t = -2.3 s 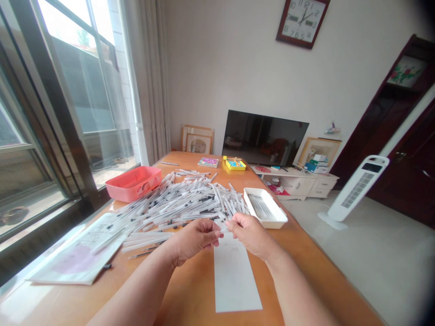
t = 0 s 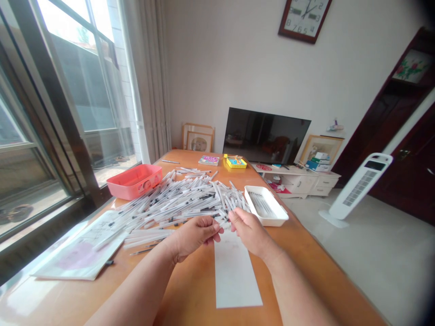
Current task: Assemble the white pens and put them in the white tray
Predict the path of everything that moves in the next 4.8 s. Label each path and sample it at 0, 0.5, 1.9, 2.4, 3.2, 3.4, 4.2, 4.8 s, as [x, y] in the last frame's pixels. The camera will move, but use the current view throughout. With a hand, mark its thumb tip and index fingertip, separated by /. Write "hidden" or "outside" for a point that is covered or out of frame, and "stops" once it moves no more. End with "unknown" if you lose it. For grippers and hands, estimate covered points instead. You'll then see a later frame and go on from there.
white pen: [224, 225] [225, 224] [193, 216] [192, 217] [192, 216] [193, 217] [198, 214] [205, 217]
left hand: [223, 226]/[222, 235] [225, 230]/[220, 235] [198, 199]/[196, 204] [193, 199]/[191, 204] [192, 199]/[190, 204] [193, 200]/[191, 205] [194, 199]/[191, 205] [200, 201]/[196, 207]
right hand: [231, 213]/[233, 227] [229, 216]/[238, 227] [236, 222]/[230, 220] [233, 232]/[229, 231] [222, 228]/[213, 225] [231, 226]/[227, 225] [217, 228]/[217, 228] [214, 226]/[215, 227]

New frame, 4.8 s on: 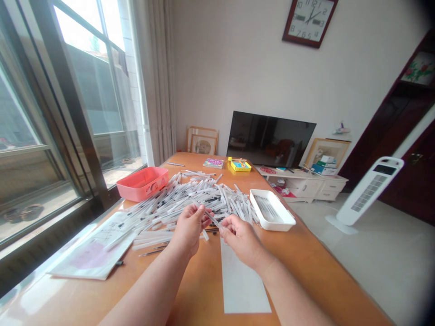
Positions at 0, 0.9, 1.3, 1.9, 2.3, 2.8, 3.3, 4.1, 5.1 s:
white pen: [213, 220] [217, 217] [219, 217] [219, 216] [224, 216] [267, 187] [271, 208] hidden hidden
left hand: [208, 204]/[204, 210] [213, 206]/[208, 212] [214, 206]/[209, 213] [213, 207]/[209, 214] [218, 207]/[216, 211] [211, 205]/[208, 207] [205, 202]/[202, 205] [192, 198]/[189, 200] [173, 194]/[171, 193]
right hand: [222, 230]/[222, 230] [225, 222]/[224, 225] [228, 220]/[226, 223] [227, 219]/[226, 222] [231, 221]/[231, 226] [275, 202]/[272, 205] [283, 214]/[282, 214] [253, 209]/[249, 212] [222, 232]/[222, 232]

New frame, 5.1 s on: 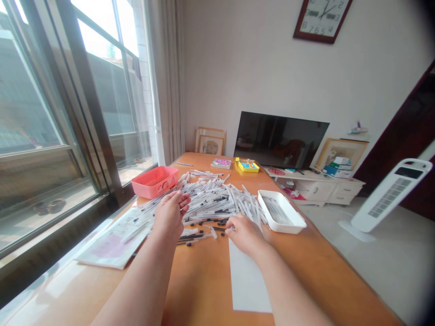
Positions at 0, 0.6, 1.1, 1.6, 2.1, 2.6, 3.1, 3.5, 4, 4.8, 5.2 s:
white pen barrel: hidden hidden hidden hidden [204, 207] [225, 215] [229, 220] [231, 219] [231, 216] [222, 214] [221, 212]
thin pen refill: hidden [222, 230] [236, 205] [238, 206] [239, 206] [247, 207] [256, 204] [251, 206] [244, 209] hidden hidden
left hand: [184, 192]/[182, 191] [186, 192]/[183, 193] [191, 220]/[192, 222] unknown
right hand: [230, 231]/[230, 230] [236, 229]/[236, 232] [243, 219]/[240, 211] [245, 214]/[243, 208] [244, 214]/[244, 207] [250, 210]/[251, 208] [258, 203]/[260, 205] [250, 206]/[251, 209] [256, 202]/[257, 198] [234, 230]/[230, 230] [226, 238]/[223, 239]

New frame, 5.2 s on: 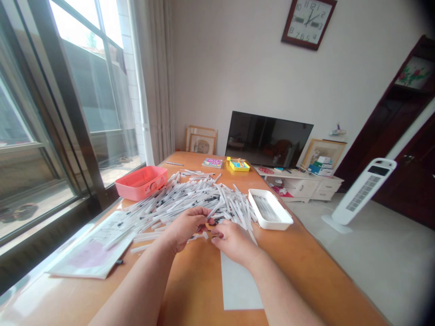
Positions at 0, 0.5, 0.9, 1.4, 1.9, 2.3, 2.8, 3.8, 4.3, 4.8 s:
white pen barrel: [211, 213] [214, 214] [218, 217] [220, 217] [220, 218] [221, 219] [224, 220] stops
small black pen tip: [213, 238] [229, 213] [234, 208] [233, 208] [232, 210] [232, 212] hidden hidden hidden hidden
left hand: [210, 222]/[214, 218] [214, 220]/[216, 220] [217, 224]/[219, 222] [217, 225]/[220, 223] [216, 225]/[218, 223] [217, 226]/[219, 224] [219, 227]/[220, 226] [221, 221]/[220, 231] [224, 221]/[224, 230] [224, 222]/[225, 230]
right hand: [217, 239]/[213, 240] [232, 214]/[230, 213] [238, 209]/[235, 207] [237, 208]/[233, 207] [236, 209]/[233, 208] [236, 211]/[232, 210] [235, 212]/[235, 218] [232, 211]/[228, 212] [232, 208]/[232, 213] [233, 208]/[232, 215]

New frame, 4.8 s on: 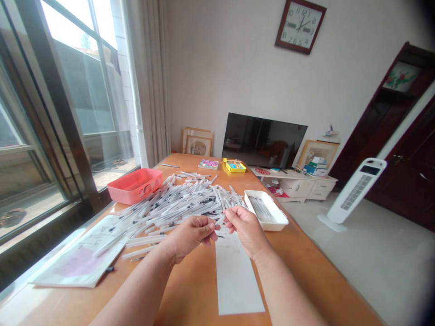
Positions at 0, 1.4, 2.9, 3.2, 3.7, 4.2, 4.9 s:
white pen barrel: [221, 221] [221, 221] [219, 219] [194, 216] [190, 217] [191, 217] [195, 219]
translucent pen cap: [199, 239] [199, 239] [199, 239] [199, 239] [199, 239] [197, 236] [202, 230]
left hand: [218, 225]/[219, 233] [221, 229]/[218, 229] [216, 223]/[212, 228] [202, 207]/[199, 212] [193, 203]/[192, 209] stops
right hand: [228, 211]/[227, 217] [227, 211]/[227, 221] [232, 207]/[226, 213] [222, 227]/[215, 224] [226, 230]/[221, 227] [201, 242]/[205, 240] [207, 233]/[209, 238]

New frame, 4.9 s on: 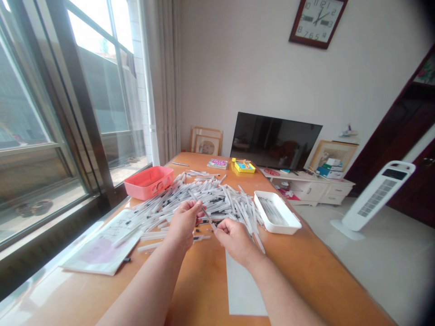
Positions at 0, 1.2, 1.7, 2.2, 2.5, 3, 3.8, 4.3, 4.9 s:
white pen barrel: [207, 216] [217, 215] [219, 216] [219, 215] [225, 214] [264, 188] [274, 209] hidden hidden
left hand: [205, 200]/[202, 207] [213, 204]/[209, 212] [215, 205]/[210, 213] [215, 204]/[211, 212] [216, 204]/[215, 207] [212, 202]/[209, 205] [208, 200]/[204, 203] [204, 199]/[201, 202] [190, 195]/[187, 196]
right hand: [218, 231]/[220, 236] [224, 222]/[223, 226] [225, 222]/[224, 227] [224, 221]/[223, 226] [232, 215]/[230, 220] [280, 203]/[277, 207] [282, 214]/[282, 214] [282, 212]/[281, 214] [258, 209]/[255, 213]

